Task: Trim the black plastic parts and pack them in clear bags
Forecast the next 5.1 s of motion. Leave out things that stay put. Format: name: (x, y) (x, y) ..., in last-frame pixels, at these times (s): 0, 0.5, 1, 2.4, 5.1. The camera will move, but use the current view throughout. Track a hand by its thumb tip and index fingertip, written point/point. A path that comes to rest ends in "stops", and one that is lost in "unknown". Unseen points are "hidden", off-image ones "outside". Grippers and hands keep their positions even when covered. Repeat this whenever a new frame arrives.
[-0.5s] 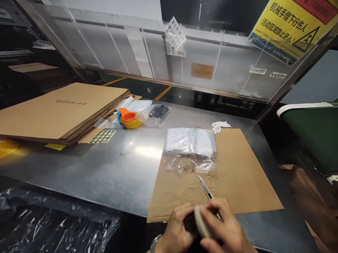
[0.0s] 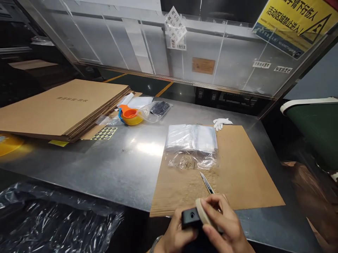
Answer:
black plastic part: (192, 219) (186, 208) (189, 232) (183, 206) (160, 197)
beige sanding block: (204, 215) (213, 228) (201, 206) (227, 185) (224, 184)
left hand: (199, 231)/(206, 210) (178, 186)/(192, 181) (188, 197)/(209, 235) (191, 198)/(189, 195) (153, 191)/(159, 176)
right hand: (204, 230)/(198, 202) (214, 237)/(210, 216) (209, 217)/(196, 203) (225, 184)/(227, 177) unknown

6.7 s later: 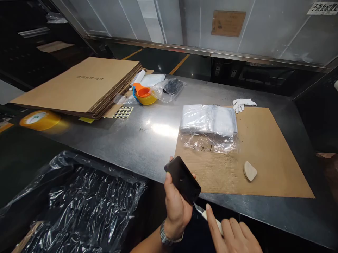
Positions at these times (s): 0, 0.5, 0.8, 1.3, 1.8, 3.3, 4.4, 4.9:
black plastic part: (183, 181) (189, 182) (190, 184) (197, 186) (193, 184) (189, 186) (190, 188) (195, 190)
utility knife: (210, 219) (218, 207) (214, 214) (200, 242) (221, 217) stops
left hand: (170, 172)/(173, 160) (179, 167)/(194, 171) (179, 168)/(191, 163) (186, 171)/(201, 178) (184, 168)/(199, 172) (177, 172)/(186, 162) (179, 172)/(185, 162) (187, 170)/(197, 165)
right hand: (217, 223)/(208, 206) (235, 219)/(219, 197) (220, 222)/(214, 201) (203, 221)/(197, 213) (213, 217)/(213, 215) (227, 224)/(220, 212) (228, 222)/(221, 213) (228, 221)/(231, 234)

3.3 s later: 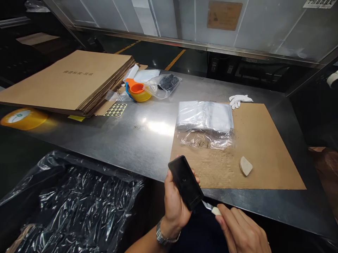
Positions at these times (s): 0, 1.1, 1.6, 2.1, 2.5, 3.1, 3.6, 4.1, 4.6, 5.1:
black plastic part: (186, 183) (187, 184) (191, 186) (193, 187) (193, 187) (190, 182) (204, 190) (210, 195) (212, 211) (202, 193)
utility knife: (215, 210) (216, 210) (216, 212) (216, 212) (217, 211) (212, 229) (228, 199) (212, 205) (231, 169) (245, 186)
left hand: (173, 169)/(182, 159) (175, 169)/(181, 159) (184, 167)/(193, 162) (186, 169)/(192, 161) (186, 169)/(191, 160) (178, 168)/(191, 160) (199, 171)/(214, 185) (207, 178)/(217, 195) (208, 184)/(224, 209) (196, 174)/(210, 183)
right hand: (223, 218)/(217, 207) (225, 216)/(218, 207) (224, 215)/(227, 227) (224, 216)/(227, 224) (223, 214)/(226, 223) (211, 210)/(209, 234) (216, 199)/(221, 204) (202, 210)/(216, 214) (223, 169)/(227, 178) (220, 187)/(217, 183)

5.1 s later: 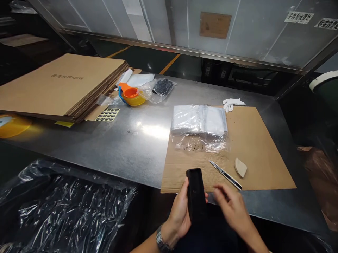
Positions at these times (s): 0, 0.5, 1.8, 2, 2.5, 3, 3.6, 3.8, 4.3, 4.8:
black plastic part: (196, 197) (203, 207) (198, 180) (198, 180) (198, 180) (198, 180) (198, 180) (198, 180) (201, 200) (200, 197)
small clear plastic bag: hidden hidden hidden hidden (201, 140) (209, 150) (197, 163) (188, 164) (190, 167) (190, 169)
left hand: (190, 178)/(204, 187) (196, 183)/(211, 196) (199, 151)/(203, 150) (197, 148)/(202, 147) (203, 146)/(206, 144) (207, 157)/(206, 166) (195, 169)/(203, 163) (178, 161)/(183, 158) (186, 171)/(189, 169) (188, 184)/(193, 181)
right hand: (214, 190)/(212, 186) (206, 179)/(204, 175) (211, 145)/(209, 147) (208, 146)/(210, 146) (210, 148)/(207, 151) (207, 163)/(207, 168) (202, 173)/(195, 175) (207, 172)/(204, 166) (208, 206)/(208, 212) (207, 199)/(206, 203)

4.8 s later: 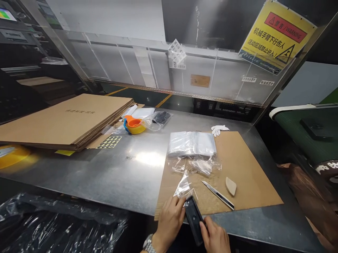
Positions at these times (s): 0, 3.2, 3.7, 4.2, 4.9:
black plastic part: (316, 129) (316, 129) (310, 124) (195, 197) (191, 218)
beige sanding block: (231, 186) (231, 186) (231, 186) (231, 186) (197, 213)
right hand: (202, 223)/(201, 229) (280, 183)/(270, 173) (307, 125)/(320, 117) (201, 211)/(200, 193) (202, 222)/(193, 199)

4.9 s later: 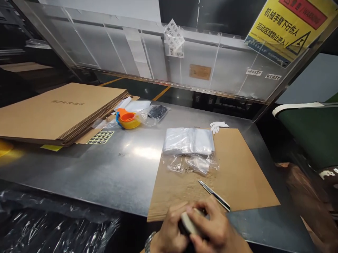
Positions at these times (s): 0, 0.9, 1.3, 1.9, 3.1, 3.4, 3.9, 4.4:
black plastic part: (185, 225) (183, 218) (184, 219) (188, 235) (191, 214) (196, 230) (197, 235) (184, 228)
beige sanding block: (190, 224) (195, 211) (211, 214) (195, 202) (228, 183) stops
left hand: (197, 227)/(202, 221) (182, 225)/(188, 184) (178, 187)/(195, 187) (188, 196)/(203, 199) (203, 222)/(197, 202) (209, 244)/(207, 221) outside/(210, 227) (184, 200)/(200, 223)
right hand: (195, 235)/(186, 211) (197, 219)/(193, 200) (211, 223)/(209, 204) (196, 211)/(191, 198) (226, 184)/(226, 178) (202, 230)/(197, 221) (205, 234)/(204, 233) (210, 199)/(206, 203)

